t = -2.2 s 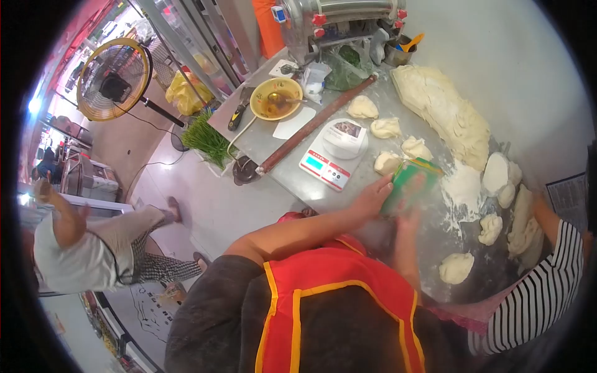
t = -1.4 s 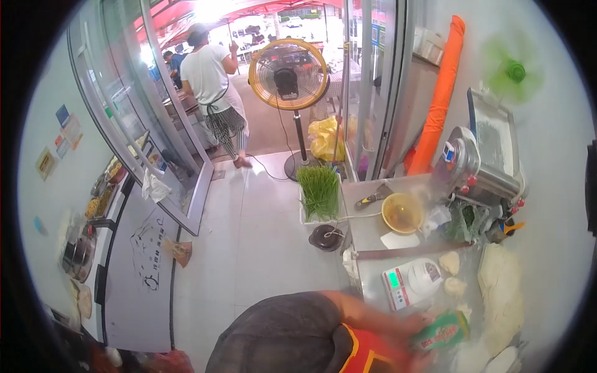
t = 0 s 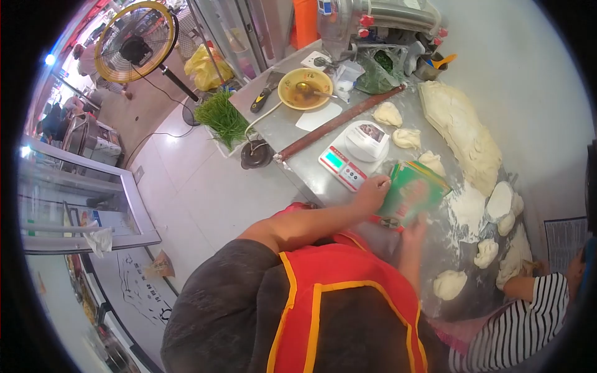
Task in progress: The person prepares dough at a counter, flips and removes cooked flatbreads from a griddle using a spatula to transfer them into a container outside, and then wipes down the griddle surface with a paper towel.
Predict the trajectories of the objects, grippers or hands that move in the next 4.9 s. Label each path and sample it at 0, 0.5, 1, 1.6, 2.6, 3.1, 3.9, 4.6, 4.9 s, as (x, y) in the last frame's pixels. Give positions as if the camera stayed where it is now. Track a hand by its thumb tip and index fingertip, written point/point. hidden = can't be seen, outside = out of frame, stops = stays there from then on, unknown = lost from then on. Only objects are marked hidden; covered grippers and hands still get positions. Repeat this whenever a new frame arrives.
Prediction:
right hand: (421, 209)/(419, 202) (412, 218)/(418, 208) (410, 216)/(418, 206) (409, 217)/(419, 205) (409, 220)/(422, 206) (424, 212)/(419, 202) stops

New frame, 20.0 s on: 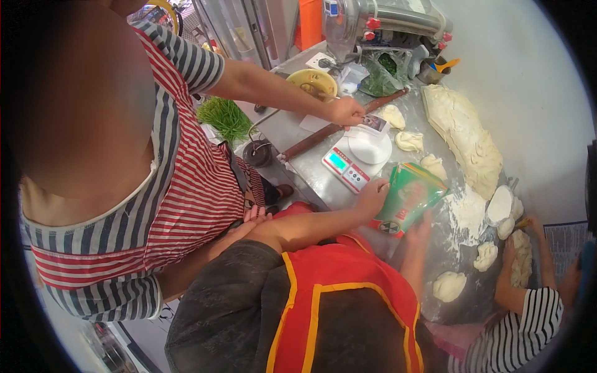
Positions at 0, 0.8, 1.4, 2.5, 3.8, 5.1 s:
left hand: (388, 186)/(388, 188) (387, 184)/(386, 186) (387, 184)/(387, 187) (385, 183)/(386, 186) (365, 188)/(367, 187) (370, 195)/(370, 196)

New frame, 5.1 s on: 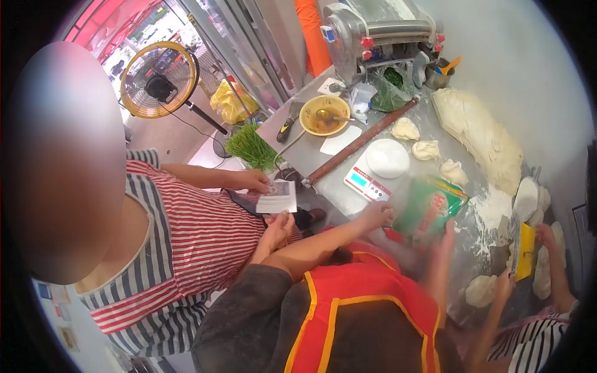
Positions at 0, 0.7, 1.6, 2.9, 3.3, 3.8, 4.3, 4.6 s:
left hand: (392, 211)/(393, 212) (392, 214)/(393, 212) (392, 215)/(394, 215) (372, 208)/(372, 214) (392, 211)/(394, 208) (406, 202)/(410, 203) stops

